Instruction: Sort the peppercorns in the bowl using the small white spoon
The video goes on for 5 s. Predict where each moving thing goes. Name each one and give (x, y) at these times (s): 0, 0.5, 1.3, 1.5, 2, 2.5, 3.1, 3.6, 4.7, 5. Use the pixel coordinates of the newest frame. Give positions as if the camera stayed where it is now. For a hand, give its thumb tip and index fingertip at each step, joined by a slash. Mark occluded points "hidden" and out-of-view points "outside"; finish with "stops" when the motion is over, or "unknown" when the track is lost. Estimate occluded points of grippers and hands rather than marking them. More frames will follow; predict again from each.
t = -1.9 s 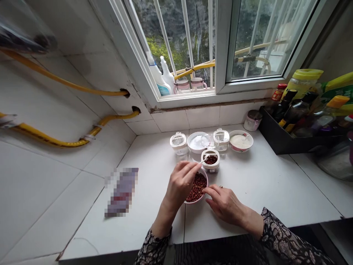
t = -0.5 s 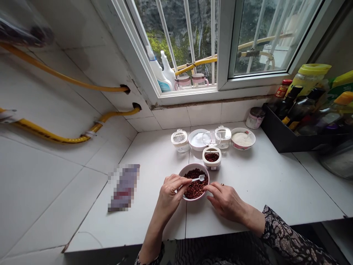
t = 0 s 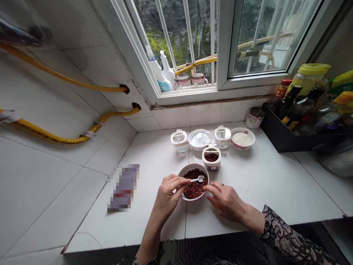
small white spoon: (196, 180) (193, 177) (196, 178) (195, 177) (191, 170) (203, 158) (197, 180) (193, 178) (207, 159) (191, 165)
left hand: (187, 182)/(193, 182) (183, 181)/(188, 179) (186, 181)/(192, 181) (187, 181)/(191, 180) (181, 176)/(183, 172) (193, 167)/(202, 163) (188, 181)/(193, 181) (183, 180)/(188, 179) (199, 165)/(207, 162) (181, 170)/(187, 168)

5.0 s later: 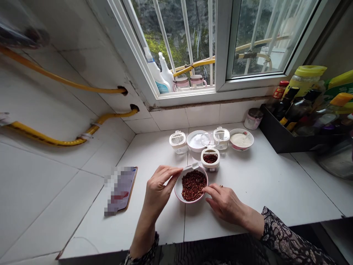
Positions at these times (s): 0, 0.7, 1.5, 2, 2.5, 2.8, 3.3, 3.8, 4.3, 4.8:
small white spoon: (190, 167) (192, 177) (190, 173) (205, 162) (192, 180) (196, 180) (194, 180) (191, 171) (206, 161) (191, 177)
left hand: (180, 172)/(186, 170) (182, 181)/(186, 179) (180, 179)/(183, 176) (196, 169)/(205, 165) (180, 184)/(186, 182) (187, 183)/(192, 182) (184, 183)/(188, 182) (180, 178)/(182, 175) (198, 169)/(206, 164) (180, 182)/(184, 179)

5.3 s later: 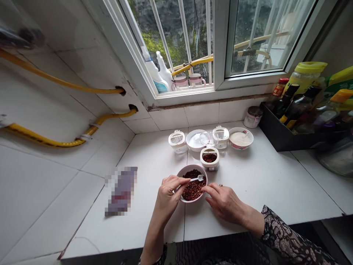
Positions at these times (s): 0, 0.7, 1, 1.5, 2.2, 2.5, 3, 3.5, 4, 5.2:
small white spoon: (196, 179) (191, 176) (190, 160) (196, 159) (194, 179) (195, 178) (196, 177) (197, 177) (194, 177) (193, 161)
left hand: (187, 182)/(191, 181) (181, 181)/(183, 179) (181, 167)/(182, 163) (185, 168)/(191, 164) (184, 182)/(189, 182) (185, 181)/(190, 181) (185, 180)/(190, 179) (187, 179)/(191, 178) (184, 180)/(187, 179) (182, 169)/(188, 165)

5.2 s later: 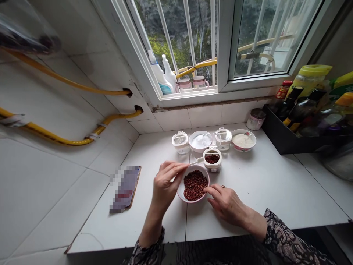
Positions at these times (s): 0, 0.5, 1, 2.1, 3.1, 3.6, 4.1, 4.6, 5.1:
small white spoon: (196, 162) (199, 181) (195, 179) (194, 162) (198, 180) (197, 179) (194, 179) (195, 160) (198, 160)
left hand: (185, 169)/(191, 166) (191, 182)/(196, 182) (186, 182)/(189, 180) (184, 170)/(188, 167) (188, 182)/(193, 181) (187, 182)/(191, 181) (185, 183)/(188, 181) (186, 166)/(189, 163) (187, 167)/(193, 165)

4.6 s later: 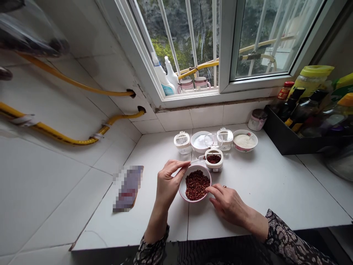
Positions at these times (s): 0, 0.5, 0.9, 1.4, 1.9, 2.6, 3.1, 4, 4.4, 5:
small white spoon: (197, 160) (200, 160) (199, 182) (195, 179) (194, 179) (197, 180) (196, 167) (198, 181) (195, 179) (196, 165)
left hand: (187, 166)/(190, 163) (189, 167)/(195, 165) (189, 183)/(195, 184) (185, 181)/(189, 180) (184, 181)/(189, 181) (187, 182)/(191, 181) (187, 173)/(190, 169) (190, 182)/(195, 183) (186, 181)/(190, 180) (186, 170)/(188, 167)

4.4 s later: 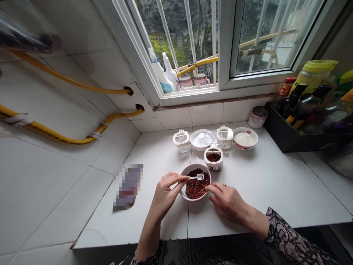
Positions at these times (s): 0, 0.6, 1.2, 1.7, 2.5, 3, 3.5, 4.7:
small white spoon: (195, 177) (196, 163) (198, 161) (200, 179) (195, 177) (207, 157) (191, 173) (195, 173)
left hand: (186, 179)/(189, 179) (186, 169)/(188, 166) (188, 169)/(193, 166) (191, 181)/(196, 180) (186, 180)/(188, 178) (199, 161)/(206, 160) (182, 176)/(186, 174) (186, 177)/(187, 175)

